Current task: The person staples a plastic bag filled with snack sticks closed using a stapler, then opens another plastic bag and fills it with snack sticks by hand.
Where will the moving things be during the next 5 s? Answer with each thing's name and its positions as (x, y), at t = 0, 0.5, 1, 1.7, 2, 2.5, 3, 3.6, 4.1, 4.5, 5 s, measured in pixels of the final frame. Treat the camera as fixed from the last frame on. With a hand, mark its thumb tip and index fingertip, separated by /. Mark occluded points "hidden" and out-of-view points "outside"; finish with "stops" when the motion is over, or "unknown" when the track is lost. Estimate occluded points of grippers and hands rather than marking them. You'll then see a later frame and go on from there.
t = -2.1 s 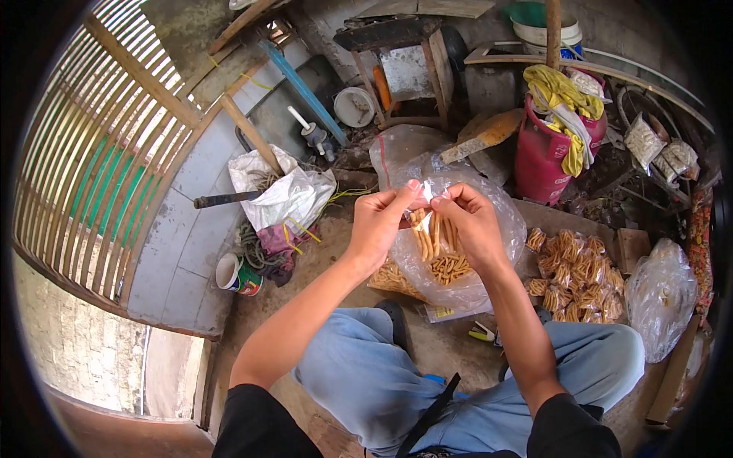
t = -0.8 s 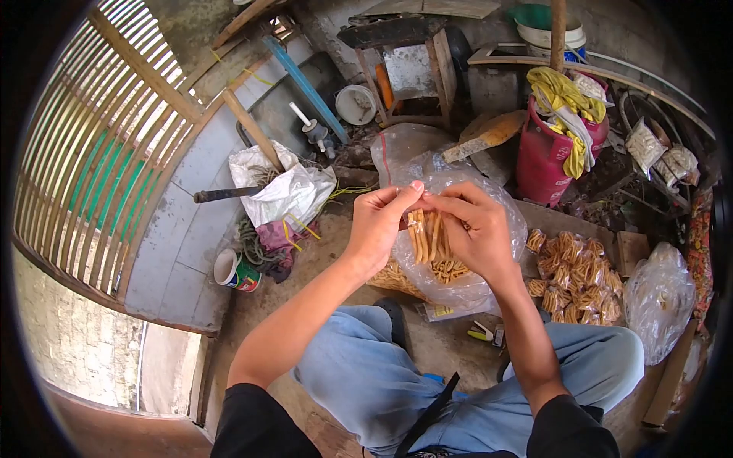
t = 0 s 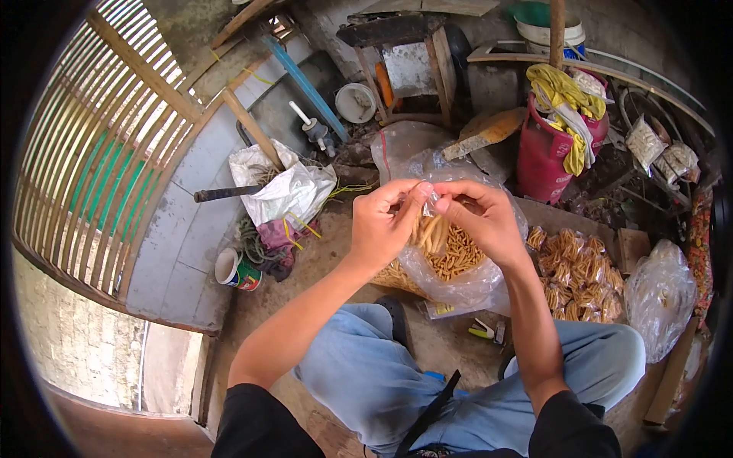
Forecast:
small clear bag packed with snack sticks: (431, 228) (435, 228) (445, 229) (442, 234) (434, 236) (432, 231) (431, 236) (429, 228) (410, 233) (434, 262) (430, 253)
left hand: (423, 190)/(423, 189) (429, 197)/(431, 193) (439, 207)/(446, 191) (440, 214)/(451, 195) (433, 209)/(433, 206) (435, 202)/(433, 194) (435, 213)/(429, 203) (433, 208)/(434, 208) (416, 219)/(416, 216) (442, 256)/(445, 253) (444, 243)/(446, 237)
right hand: (448, 198)/(438, 192) (444, 201)/(443, 199) (455, 195)/(450, 196) (453, 201)/(447, 195) (445, 208)/(440, 203) (458, 206)/(447, 193) (453, 210)/(447, 207) (446, 206)/(446, 205) (502, 239)/(504, 246) (483, 331)/(491, 312) (476, 338)/(473, 323)

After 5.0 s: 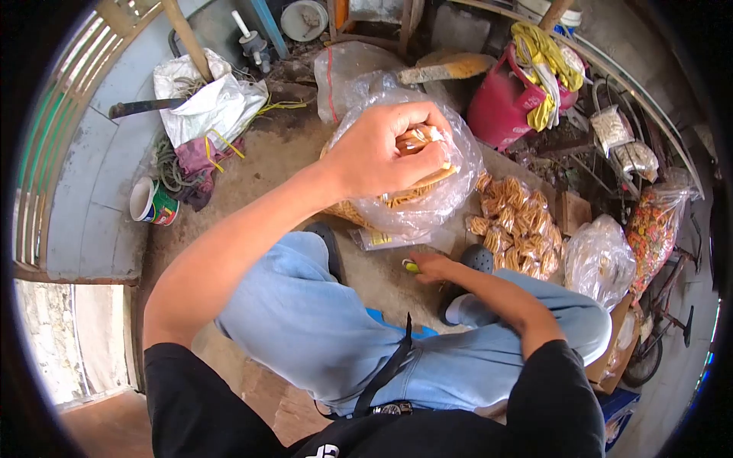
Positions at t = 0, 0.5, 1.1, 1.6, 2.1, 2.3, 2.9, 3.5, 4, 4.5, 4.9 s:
small clear bag packed with snack sticks: (419, 164) (424, 125) (444, 136) (447, 141) (446, 136) (465, 119) (550, 161) (552, 256) (548, 254) hidden hidden
lime green stapler: (412, 266) (492, 139) (499, 156) (507, 158) (539, 161) (541, 168) (576, 195) (550, 270) (508, 263) (446, 252) (416, 257)
left hand: (443, 154)/(442, 148) (437, 137)/(434, 113) (458, 149)/(456, 125) (455, 144)/(454, 131) (448, 103)/(457, 102) (458, 92)/(462, 90) (532, 141)/(522, 128) (586, 209)/(580, 194) (581, 208)/(577, 193) (547, 177)/(537, 154) (449, 142)/(445, 123)
right hand: (417, 274)/(414, 257) (489, 164)/(480, 134) (480, 187)/(480, 142) (470, 174)/(470, 152) (509, 114)/(478, 122) (471, 144)/(464, 132) (547, 171)/(547, 178) (543, 249)/(540, 261) (542, 252)/(548, 257) (430, 261)/(431, 246) (409, 263)/(413, 250)

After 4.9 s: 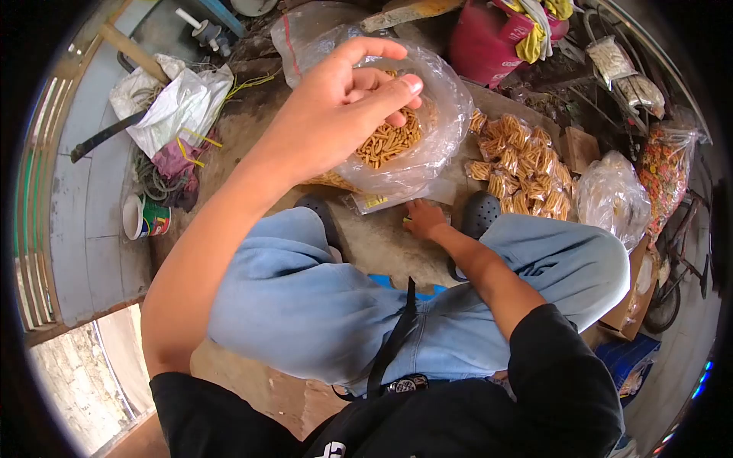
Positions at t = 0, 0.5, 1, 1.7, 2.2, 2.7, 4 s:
small clear plastic bag: hidden (450, 186) (452, 187) (474, 161) (441, 73) (392, 52) (391, 2)
left hand: (410, 84)/(405, 62) (351, 89)/(352, 67) (374, 77)/(373, 57) (414, 82)/(406, 61) (456, 84)/(435, 40) (390, 38)/(391, 43) (348, 6)/(353, 15)
right hand: (409, 222)/(411, 207) (441, 192)/(461, 194) (453, 191)/(456, 193) (485, 152)/(487, 156) (484, 69)/(480, 73) outside outside

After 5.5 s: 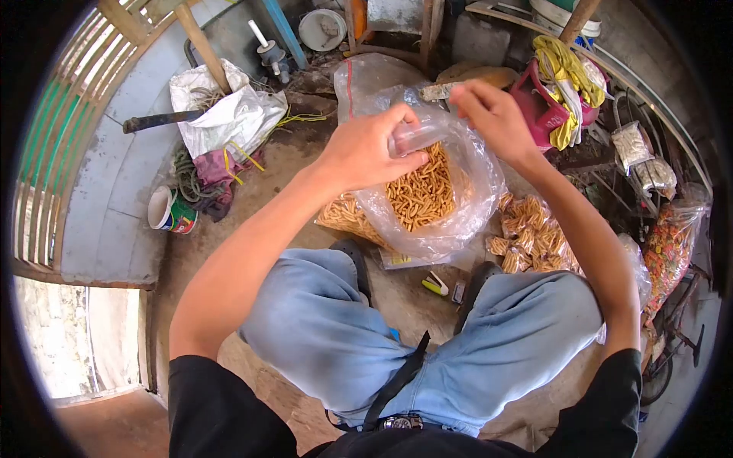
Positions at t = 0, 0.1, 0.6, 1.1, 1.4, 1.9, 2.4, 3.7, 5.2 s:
small clear plastic bag: (419, 135) (414, 137) (412, 144) (424, 134) (418, 140) (417, 150) (439, 161) (418, 149) (486, 110)
golden snack stick: hidden hidden hidden hidden hidden hidden hidden (440, 176) (474, 133)
left hand: (422, 162)/(410, 127) (416, 163)/(404, 128) (411, 166)/(404, 134) (425, 154)/(417, 125) (420, 156)/(412, 129) (417, 168)/(410, 139) (439, 185)/(430, 150) (418, 181)/(409, 140) (435, 108)/(449, 118)
right hand: (453, 101)/(452, 104) (439, 130)/(439, 131) (445, 177)/(443, 173) (438, 166)/(422, 143) (438, 171)/(419, 148) (436, 168)/(421, 158) (423, 194)/(415, 195) (441, 186)/(446, 180) (528, 128)/(524, 111)

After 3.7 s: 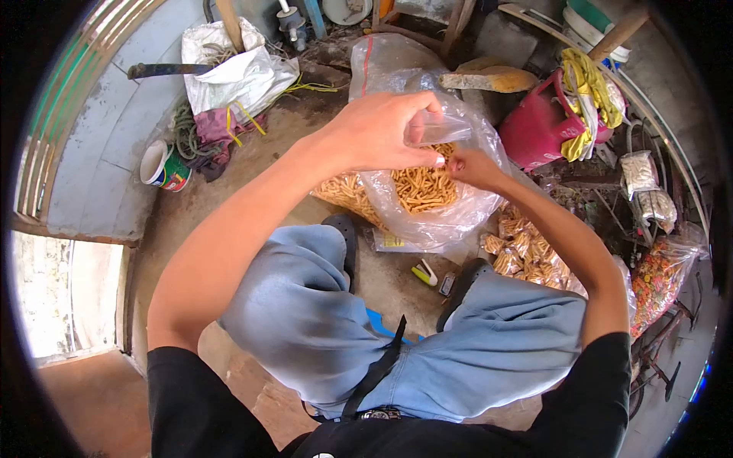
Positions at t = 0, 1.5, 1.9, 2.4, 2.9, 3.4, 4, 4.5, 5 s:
small clear plastic bag: (441, 128) (523, 101) (505, 91) (491, 110) (450, 71) (447, 71) (438, 63) (472, 73) (485, 91)
golden snack stick: (449, 164) (507, 120) (491, 114) (459, 118) (428, 90) (422, 89) (413, 84) (443, 89) (467, 110)
golden snack stick: hidden hidden hidden hidden hidden hidden (509, 67) (506, 87) (473, 99)
left hand: (436, 160)/(433, 118) (473, 87)/(482, 102) (456, 62)/(472, 76) (457, 77)/(471, 86) (414, 58)/(425, 63) (409, 50)/(417, 58) (395, 45)/(405, 54) (420, 48)/(433, 56) (458, 73)/(461, 68)
right hand: (449, 174)/(454, 169) (561, 127)/(560, 111) (550, 131)/(546, 115) (506, 146)/(498, 121) (432, 186)/(435, 178) (426, 177)/(429, 179) (517, 74)/(511, 71) (551, 121)/(552, 101) (508, 109)/(509, 90)

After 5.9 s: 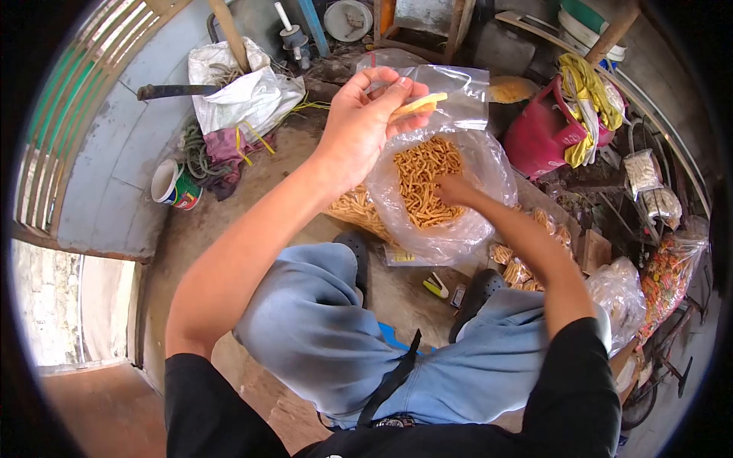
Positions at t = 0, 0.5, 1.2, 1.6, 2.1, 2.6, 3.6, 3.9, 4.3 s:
small clear plastic bag: (438, 97) (441, 96) (491, 113) (515, 126) (499, 113) (468, 93) (475, 89) (500, 100) (530, 123)
golden snack stick: (415, 111) (421, 110) (464, 126) (494, 144) (476, 113) (441, 110) (445, 106) (472, 123) (512, 138)
golden snack stick: (419, 104) (426, 102) (473, 119) (506, 139) (490, 129) (449, 101) (455, 96) (476, 107) (506, 125)
golden snack stick: hidden (446, 158) (559, 127) (511, 130) (489, 116) (456, 105) (465, 107) (485, 118) (524, 136)
golden snack stick: hidden hidden hidden hidden hidden hidden (515, 92) (569, 106) (530, 119)
left hand: (403, 82)/(401, 79) (410, 76)/(409, 76) (452, 83)/(453, 87) (484, 114)/(491, 94) (479, 115)/(476, 82) (428, 91)/(430, 71) (429, 72)/(439, 67) (452, 76)/(462, 75) (508, 138)/(503, 93)
right hand: (434, 191)/(433, 184) (449, 150)/(449, 142) (586, 150)/(593, 132) (541, 140)/(543, 115) (532, 132)/(523, 117) (460, 180)/(457, 173) (534, 97)/(526, 90) (607, 134)/(607, 117) (562, 142)/(567, 123)

